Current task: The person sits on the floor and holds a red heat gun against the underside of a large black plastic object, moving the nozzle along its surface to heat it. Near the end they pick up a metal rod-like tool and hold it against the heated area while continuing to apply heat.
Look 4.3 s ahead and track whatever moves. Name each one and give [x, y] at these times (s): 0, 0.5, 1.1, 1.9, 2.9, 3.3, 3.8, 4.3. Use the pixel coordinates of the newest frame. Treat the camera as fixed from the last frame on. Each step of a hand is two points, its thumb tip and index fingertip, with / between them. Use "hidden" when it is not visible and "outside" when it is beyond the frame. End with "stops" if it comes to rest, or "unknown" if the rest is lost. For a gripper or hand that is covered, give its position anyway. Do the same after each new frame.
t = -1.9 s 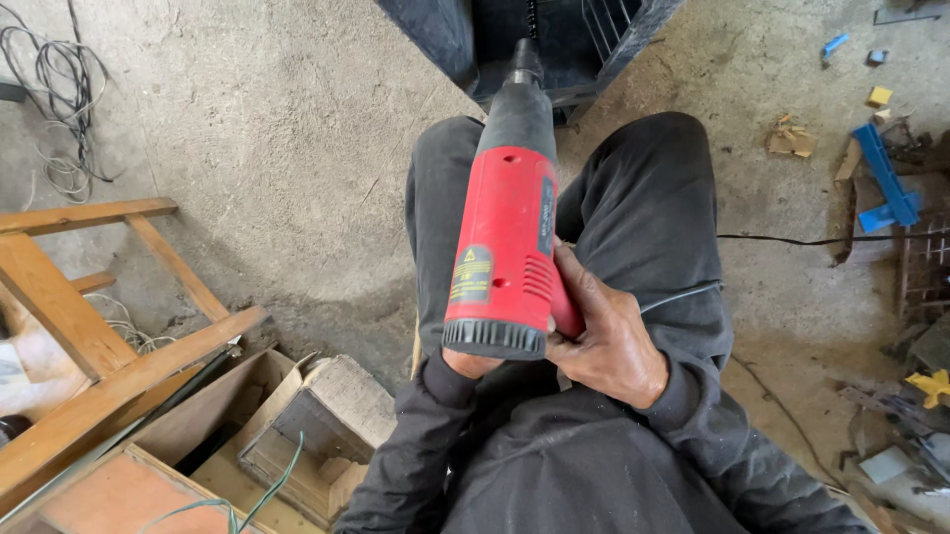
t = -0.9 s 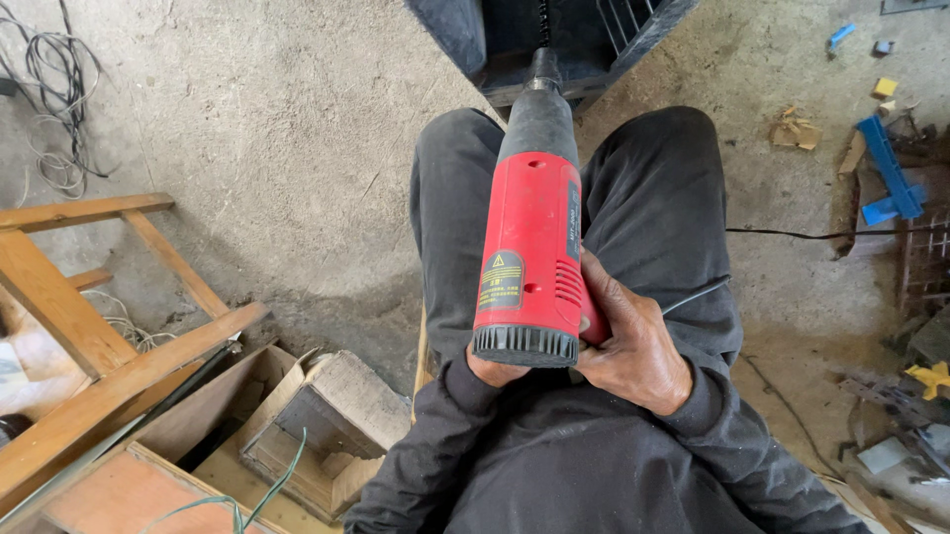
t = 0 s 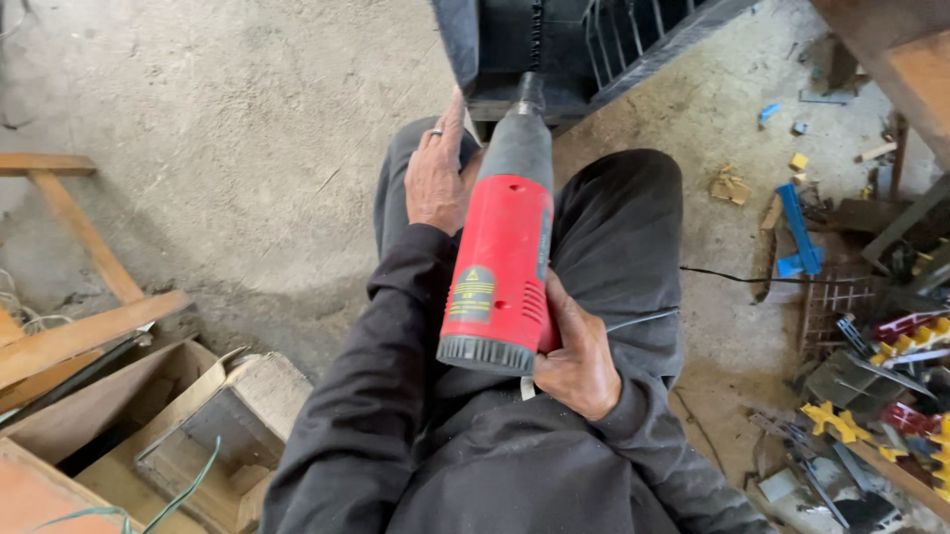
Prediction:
left hand: [483, 152]/[451, 88] [483, 151]/[458, 99] [447, 199]/[520, 209] [450, 189]/[541, 204] stops

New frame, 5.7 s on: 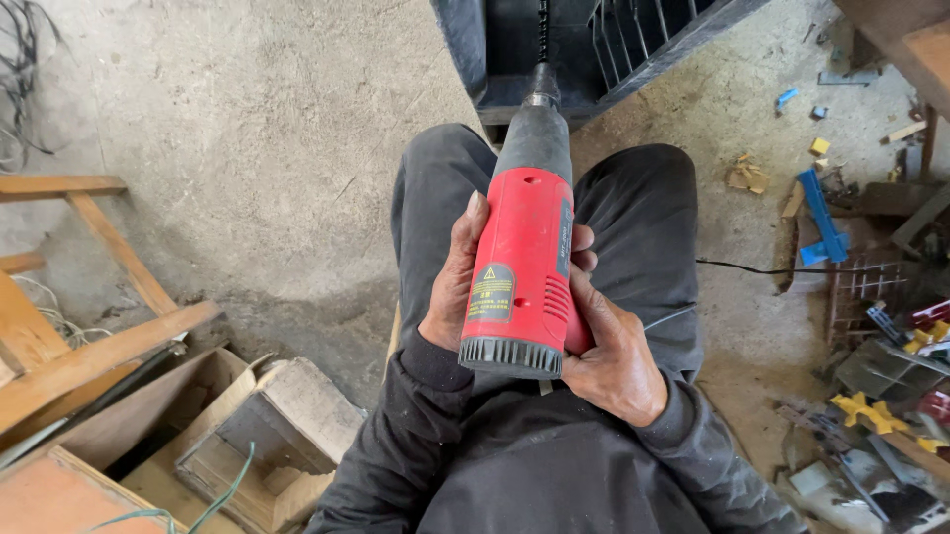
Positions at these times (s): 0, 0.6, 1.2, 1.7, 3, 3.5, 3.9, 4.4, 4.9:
red heat gun: [525, 240] [508, 190] [509, 159] [499, 158] [505, 144] [495, 145] [495, 143] [496, 140] [491, 132]
left hand: [463, 195]/[560, 200] [442, 146]/[554, 167] [440, 115]/[550, 134] [432, 143]/[521, 155] [543, 261]/[550, 200] [521, 275]/[549, 248] [530, 258]/[541, 216] [538, 243]/[536, 202] [532, 235]/[532, 192]
right hand: [538, 346]/[563, 255] [529, 321]/[559, 215] [528, 294]/[561, 185] [532, 287]/[559, 181] [534, 285]/[562, 165] [523, 284]/[559, 164] [521, 281]/[553, 166] [523, 288]/[559, 165] [519, 273]/[560, 152]

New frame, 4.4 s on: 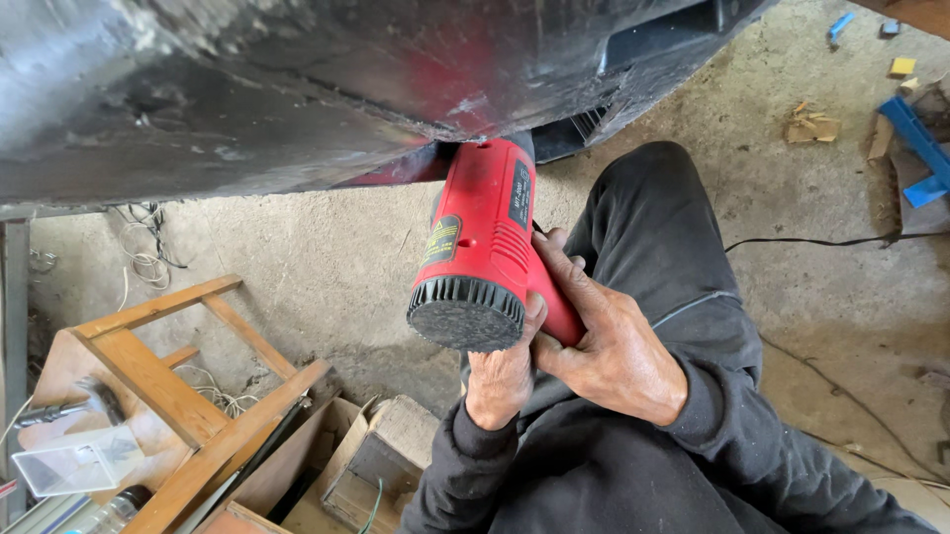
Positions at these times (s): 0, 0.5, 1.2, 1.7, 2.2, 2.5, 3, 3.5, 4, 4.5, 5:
left hand: [541, 301]/[536, 258] [534, 295]/[531, 251] [529, 313]/[540, 290] [531, 313]/[538, 292] [530, 310]/[524, 279] [529, 305]/[522, 281] [525, 309]/[520, 278] [538, 304]/[545, 277] [534, 309]/[541, 283] [533, 303]/[524, 264] [538, 293]/[533, 231]
right hand: [537, 343]/[543, 229] [531, 329]/[540, 218] stops

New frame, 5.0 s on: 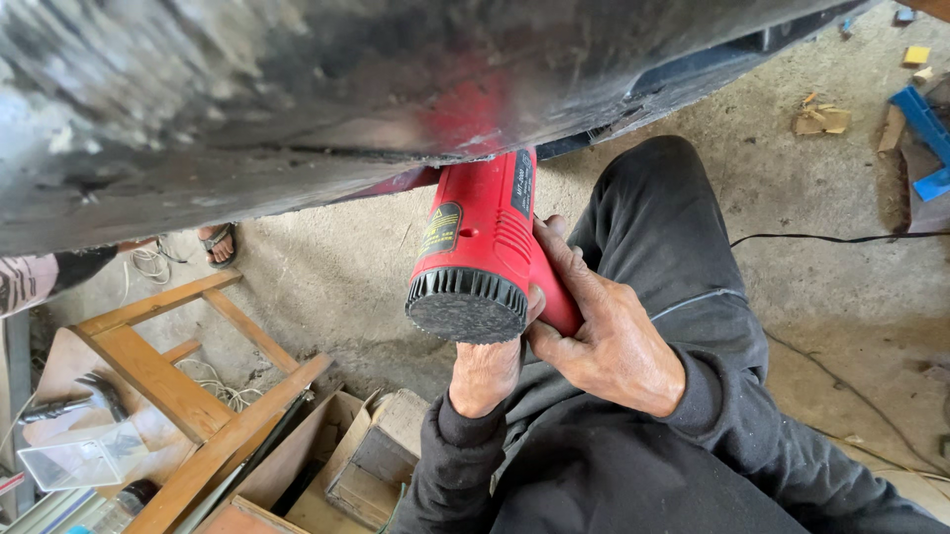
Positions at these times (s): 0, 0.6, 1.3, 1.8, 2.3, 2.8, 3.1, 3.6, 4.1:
red heat gun: [484, 218] [479, 227] [480, 252] [503, 278] [512, 278] [509, 270] [503, 246] [493, 213] [499, 200]
left hand: [545, 298]/[539, 233] [532, 319]/[523, 280] [536, 341]/[526, 278] [562, 369]/[555, 302] [572, 372]/[567, 307] [574, 359]/[562, 290] [570, 331]/[553, 257] [561, 294]/[544, 230] [568, 283]/[554, 227]
right hand: [537, 329]/[546, 218] [534, 351]/[540, 236] [531, 383]/[544, 267] [549, 401]/[559, 292] [559, 400]/[568, 294] [562, 388]/[567, 285] [565, 364]/[565, 259] [552, 331]/[553, 226] [552, 316]/[560, 210]

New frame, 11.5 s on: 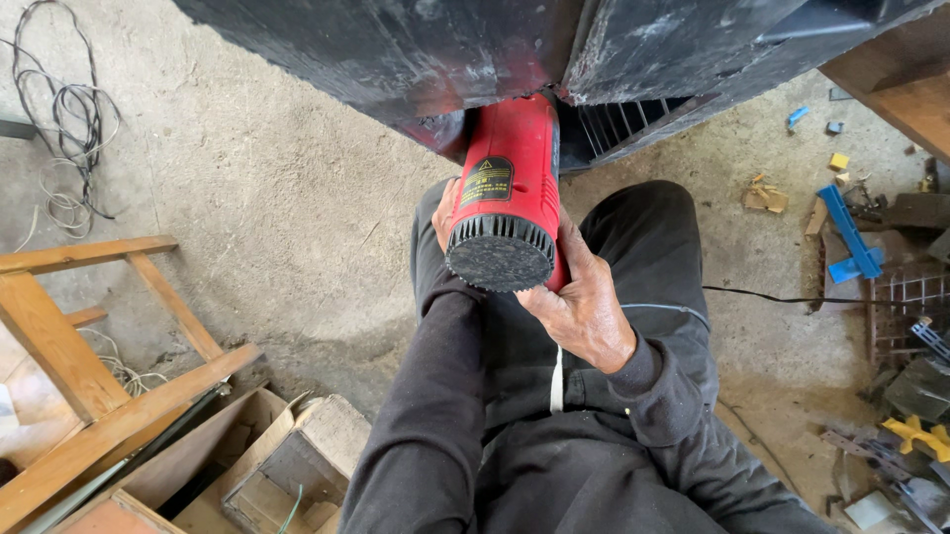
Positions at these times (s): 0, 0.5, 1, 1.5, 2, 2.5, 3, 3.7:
red heat gun: [511, 166] [510, 166] [522, 151] [611, 87] [632, 43] [634, 55] stops
large black plastic crate: hidden hidden [535, 56] [556, 74] [558, 63] stops
right hand: [517, 286]/[534, 199] [515, 283]/[533, 198] [531, 273]/[542, 210] [600, 207]/[599, 172] [616, 169]/[620, 129] [629, 200]/[637, 150] stops

